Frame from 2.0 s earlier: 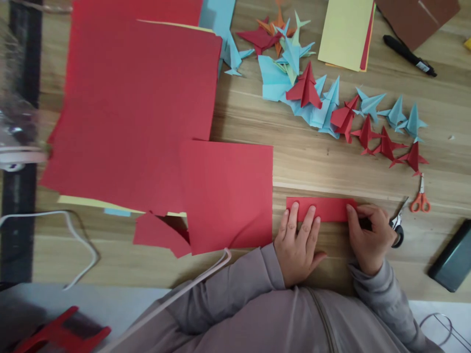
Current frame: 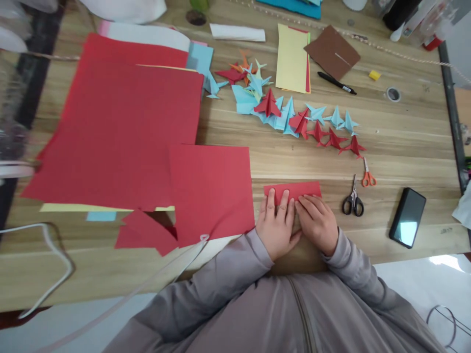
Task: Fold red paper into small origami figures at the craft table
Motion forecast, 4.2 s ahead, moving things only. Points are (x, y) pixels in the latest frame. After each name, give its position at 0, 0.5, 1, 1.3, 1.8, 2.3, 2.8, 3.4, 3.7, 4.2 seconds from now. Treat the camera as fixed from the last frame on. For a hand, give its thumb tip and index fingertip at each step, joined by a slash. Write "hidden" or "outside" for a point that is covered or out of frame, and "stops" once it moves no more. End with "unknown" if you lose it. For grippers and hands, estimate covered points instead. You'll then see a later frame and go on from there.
small red origami paper: (293, 191) (292, 190) (293, 191) (296, 186) (292, 183) (286, 185) (297, 186) (294, 177) (295, 181) (297, 185)
left hand: (302, 229)/(294, 199) (299, 225)/(288, 196) (282, 221)/(271, 197) (294, 203)/(294, 196) (294, 193)/(288, 194) (262, 188)/(264, 186) (296, 192)/(296, 191) (274, 182)/(284, 180) (283, 188)/(291, 184) (289, 192)/(295, 188)
right hand: (301, 213)/(292, 204) (303, 209)/(294, 203) (321, 206)/(313, 201) (302, 204)/(296, 196) (298, 193)/(295, 193) (309, 189)/(301, 189) (301, 193)/(295, 191) (318, 186)/(312, 188) (307, 189)/(301, 182) (309, 189)/(299, 187)

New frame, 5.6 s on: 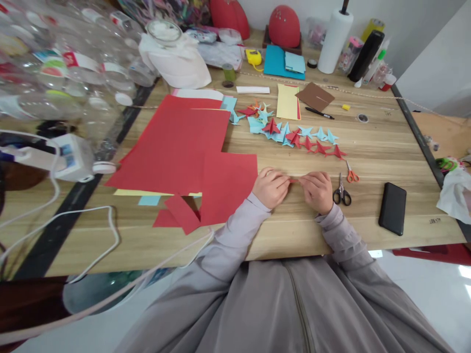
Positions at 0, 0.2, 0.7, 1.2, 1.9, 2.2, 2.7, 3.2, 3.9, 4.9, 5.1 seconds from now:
small red origami paper: (293, 179) (291, 175) (295, 174) (294, 175) (293, 184) (293, 176) (294, 181) (293, 191) (296, 192) (297, 198) (296, 198)
left hand: (289, 185)/(291, 184) (283, 183)/(286, 181) (276, 179)/(282, 175) (266, 173)/(271, 171) (298, 196)/(293, 168) (297, 188)/(294, 169) (301, 188)/(297, 174) (290, 180)/(291, 181) (290, 187)/(283, 167) (289, 187)/(292, 174) (288, 186)/(291, 173)
right hand: (304, 183)/(296, 182) (313, 178)/(307, 175) (313, 180)/(308, 177) (313, 178)/(310, 180) (302, 174)/(300, 175) (303, 181)/(300, 179) (299, 182)/(307, 189) (310, 173)/(311, 176) (304, 177)/(304, 176) (304, 181)/(301, 178) (305, 183)/(299, 179)

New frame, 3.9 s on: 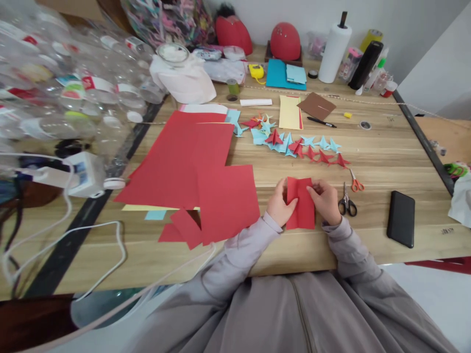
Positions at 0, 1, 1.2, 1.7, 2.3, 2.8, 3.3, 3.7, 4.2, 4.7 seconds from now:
left hand: (294, 197)/(286, 177) (293, 197)/(295, 183) (292, 197)/(295, 183) (292, 197)/(295, 182) (292, 195)/(294, 182) (292, 196)/(296, 182) (292, 196)/(296, 182) (292, 196)/(295, 182) (292, 196)/(297, 182) (292, 195)/(294, 179)
right hand: (307, 187)/(307, 186) (308, 191)/(305, 188) (309, 193)/(303, 189) (307, 195)/(298, 192) (305, 197)/(297, 196) stops

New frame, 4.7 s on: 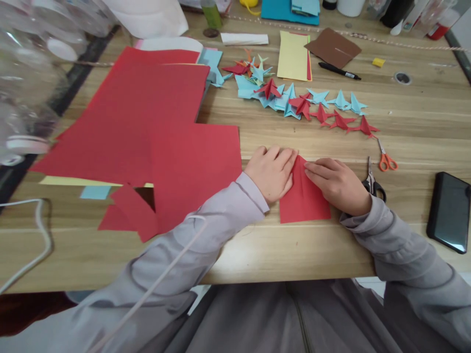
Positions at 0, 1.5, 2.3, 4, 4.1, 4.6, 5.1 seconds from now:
left hand: (294, 173)/(298, 151) (295, 175)/(302, 165) (311, 192)/(310, 163) unknown
right hand: (313, 180)/(302, 175) (314, 180)/(310, 181) (314, 184)/(313, 187) (310, 168)/(303, 163) (310, 172)/(304, 166) (306, 178)/(298, 171) (310, 173)/(298, 166)

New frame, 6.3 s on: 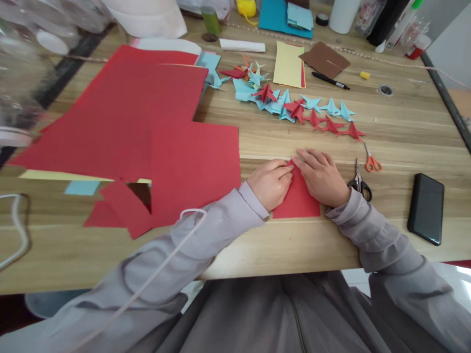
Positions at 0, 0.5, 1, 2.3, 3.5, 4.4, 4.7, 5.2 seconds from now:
left hand: (292, 180)/(296, 176) (293, 179)/(296, 175) (293, 179)/(295, 174) (292, 178)/(291, 176) (286, 179)/(290, 173) (283, 183)/(280, 184) (286, 175)/(284, 174) (290, 176)/(296, 167)
right hand: (304, 172)/(292, 159) (303, 172)/(291, 159) (303, 172)/(291, 159) (303, 172)/(292, 157) (304, 172)/(292, 158) (297, 170)/(292, 158) (293, 175)/(291, 158) (310, 176)/(302, 171)

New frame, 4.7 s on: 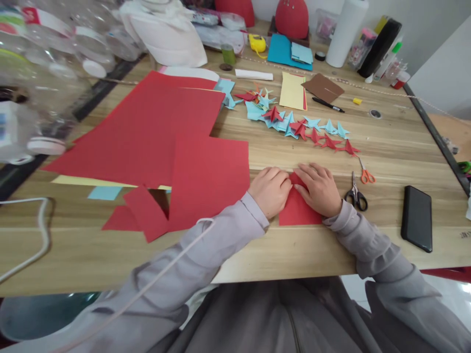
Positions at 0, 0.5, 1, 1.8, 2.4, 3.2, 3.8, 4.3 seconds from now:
left hand: (290, 185)/(288, 184) (293, 186)/(298, 178) (294, 186)/(297, 180) (292, 188)/(303, 177) (293, 187)/(303, 178) (293, 188)/(305, 180) (295, 185)/(305, 174) (291, 184)/(298, 166)
right hand: (296, 185)/(294, 170) (311, 186)/(304, 182) (309, 190)/(304, 190) (311, 189)/(307, 189) (310, 191)/(308, 197) (321, 193)/(318, 202) (308, 193)/(304, 185) (308, 193)/(305, 183)

